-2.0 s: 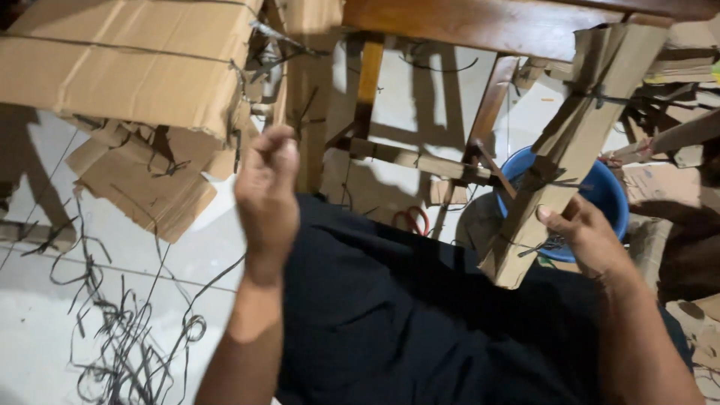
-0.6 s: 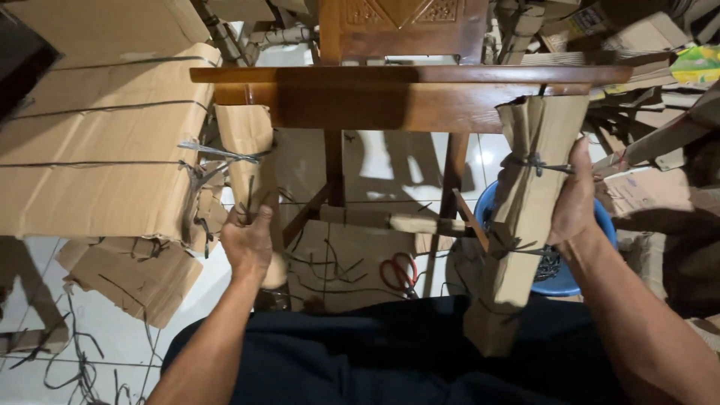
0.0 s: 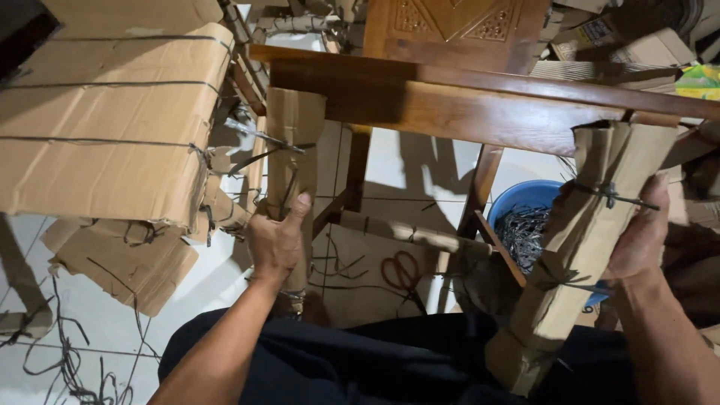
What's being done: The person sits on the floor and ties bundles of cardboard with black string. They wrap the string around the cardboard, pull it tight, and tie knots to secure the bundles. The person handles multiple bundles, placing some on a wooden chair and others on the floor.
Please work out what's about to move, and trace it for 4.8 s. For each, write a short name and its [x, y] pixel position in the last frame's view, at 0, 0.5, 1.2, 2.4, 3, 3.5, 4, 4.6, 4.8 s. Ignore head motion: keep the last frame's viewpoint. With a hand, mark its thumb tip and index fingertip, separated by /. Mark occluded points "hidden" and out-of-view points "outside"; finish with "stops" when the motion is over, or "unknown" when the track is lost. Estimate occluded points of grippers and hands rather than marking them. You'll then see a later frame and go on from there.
carved wooden chair: [444, 115] [442, 113] [402, 105] [432, 106] [452, 112] [474, 121] [482, 132] [478, 133] [451, 125]
blue bucket of black strings: [531, 234] [531, 234] [554, 241] outside outside stops
left hand: [307, 197]/[285, 242] [303, 193]/[292, 185] [287, 184]/[240, 188] [310, 207]/[280, 197] [305, 255]/[277, 257] [318, 263]/[289, 275] [328, 271]/[296, 267] [300, 259]/[279, 258] [275, 247]/[267, 254]
right hand: [661, 180]/[579, 192] [654, 195]/[597, 193] [579, 287]/[582, 291] outside [655, 169]/[569, 188] [706, 199]/[604, 200] outside/[630, 218] outside/[654, 228] [708, 252]/[596, 228]

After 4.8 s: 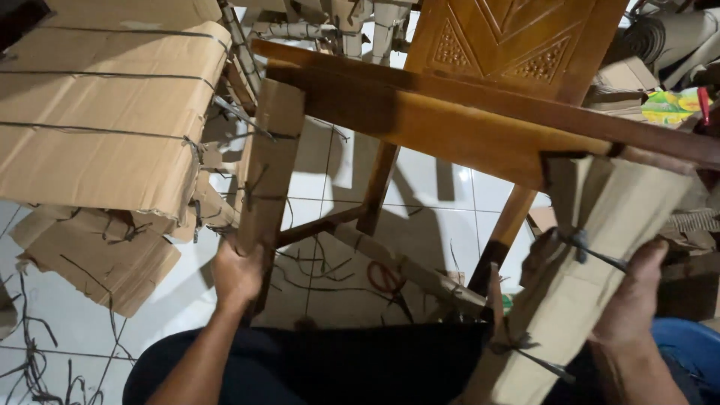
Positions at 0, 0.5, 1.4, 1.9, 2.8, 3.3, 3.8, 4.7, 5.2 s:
carved wooden chair: [439, 129] [418, 119] [532, 96] [483, 115] [462, 152] [465, 137] [458, 129] [441, 111] [434, 123]
left hand: [263, 244]/[254, 251] [250, 238]/[259, 230] [546, 323]/[523, 244] [492, 313]/[477, 256] [318, 284]/[315, 225] [308, 257]/[307, 182] [298, 262]/[244, 240] [272, 241]/[253, 251] [279, 250]/[262, 238]
right hand: [664, 248]/[569, 228] [592, 210]/[550, 195] [515, 230]/[477, 180] [621, 134]/[546, 158] [610, 181]/[553, 192] [586, 172]/[545, 184] [586, 179]/[529, 206] [603, 150]/[549, 175] [597, 152]/[552, 172]

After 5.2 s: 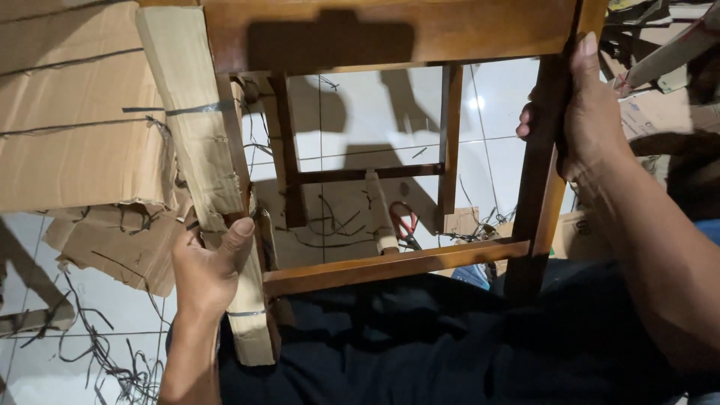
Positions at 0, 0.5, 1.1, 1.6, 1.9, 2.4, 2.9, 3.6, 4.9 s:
carved wooden chair: [388, 39] [392, 58] [388, 62] [390, 67] [389, 58] [388, 51] [393, 46] [395, 29] [393, 25]
left hand: [249, 216]/[237, 206] [262, 223]/[253, 213] [270, 233]/[243, 212] [285, 263]/[262, 263] [284, 258]/[263, 258] [289, 258]/[272, 268] [282, 238]/[271, 259] [292, 214]/[271, 210] [284, 210]/[264, 207]
right hand: [592, 34]/[545, 74] [578, 47]/[536, 86] [579, 48]/[531, 83] [568, 46]/[530, 70] [530, 49]/[523, 92] [533, 54]/[528, 89] [537, 56]/[526, 106] [539, 6]/[532, 52] [496, 111]/[506, 131]

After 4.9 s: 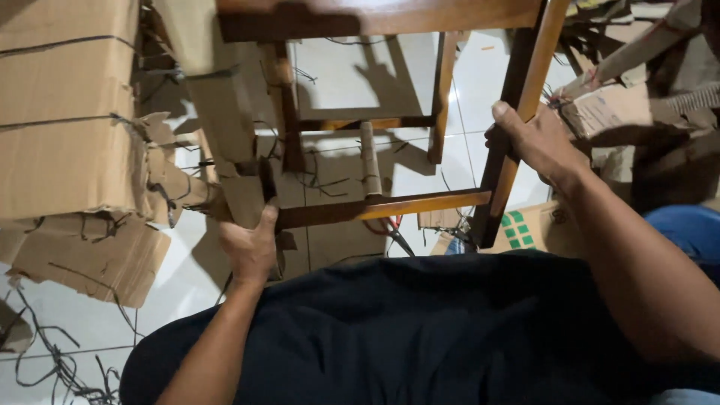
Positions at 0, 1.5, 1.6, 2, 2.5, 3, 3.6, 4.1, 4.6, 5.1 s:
carved wooden chair: [377, 20] [355, 131] stops
torn crumpled cardboard piece: hidden [635, 173] [635, 173] [635, 173] [599, 184] [681, 131] [358, 220] [339, 238] [363, 247] [362, 251]
left hand: [270, 215]/[247, 213] [431, 352]/[415, 362] [429, 350]/[418, 358] [417, 330]/[413, 341] [417, 316]/[414, 326] [430, 307]/[428, 292] [344, 211]/[341, 214] [309, 223]/[309, 246] [307, 227]/[311, 226] [297, 225]/[321, 214]
right hand: [487, 111]/[496, 130] [625, 222]/[608, 215] [616, 224]/[599, 215] [568, 214]/[563, 209] [566, 231]/[569, 227] [617, 185]/[640, 160] [439, 220]/[415, 180] [429, 212]/[433, 169] [453, 199]/[458, 159] [459, 186]/[465, 154]

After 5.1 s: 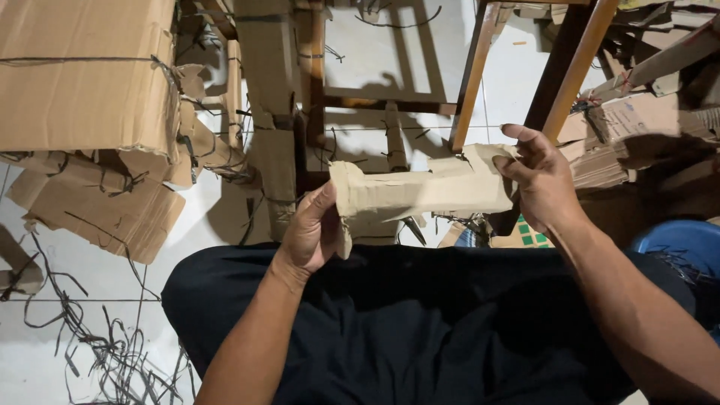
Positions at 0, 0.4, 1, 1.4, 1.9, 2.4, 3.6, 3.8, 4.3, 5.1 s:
torn crumpled cardboard piece: [422, 191] [405, 178] [420, 175] [399, 179] [412, 180] [419, 179] [446, 189] [467, 192] [626, 224] [705, 241]
left hand: [338, 180]/[360, 174] [335, 172]/[320, 174] [335, 170]/[329, 164] [332, 158]/[334, 142] [382, 192]/[379, 175] [368, 179]/[367, 181] [383, 210]/[396, 170] [402, 211]/[420, 172] [583, 203]/[578, 195] [584, 199]/[602, 182]
right hand: [498, 162]/[507, 131] [499, 158]/[510, 130] [486, 159]/[502, 127] [448, 196]/[456, 154] [460, 194]/[457, 159] [459, 197]/[456, 173] [461, 187]/[466, 185] [470, 187]/[474, 187] [612, 199]/[606, 181] [623, 225]/[643, 257]

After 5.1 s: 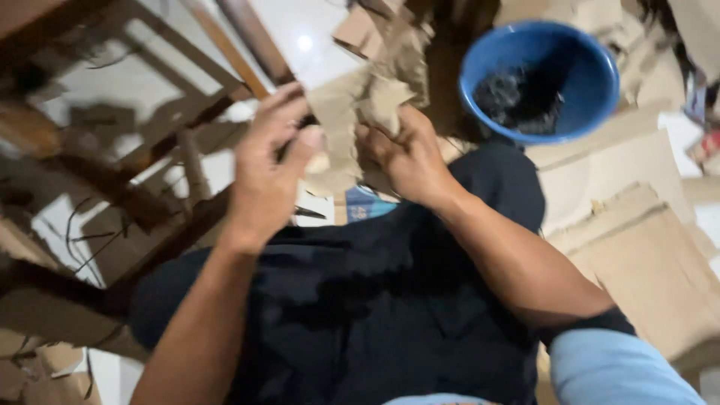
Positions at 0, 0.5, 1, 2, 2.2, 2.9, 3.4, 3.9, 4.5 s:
blue bucket of black strings: [538, 82] [538, 82] [538, 82] [651, 129] [652, 154] [608, 180] [608, 180] [608, 180] hidden
torn crumpled cardboard piece: [366, 124] [502, 157] [515, 254] [515, 254] [515, 254] [515, 254] hidden hidden hidden
long folded cardboard strip: hidden hidden [532, 128] [532, 128] [532, 128] [521, 113] [420, 45] [208, 220] [190, 239]
left hand: [312, 133]/[313, 105] [298, 119]/[304, 114] [292, 135]/[292, 127] [290, 153]/[292, 146] [292, 152]/[294, 145] [288, 160]/[283, 149] [249, 146]/[231, 105] [184, 230]/[209, 231] [194, 240]/[221, 237]
right hand: [362, 127]/[392, 144] [497, 170]/[493, 154] [478, 205]/[461, 196] [610, 186]/[608, 185] [626, 203]/[605, 200] [491, 169]/[489, 167] [444, 95]/[439, 87] [330, 105]/[318, 121] [290, 156]/[286, 136]

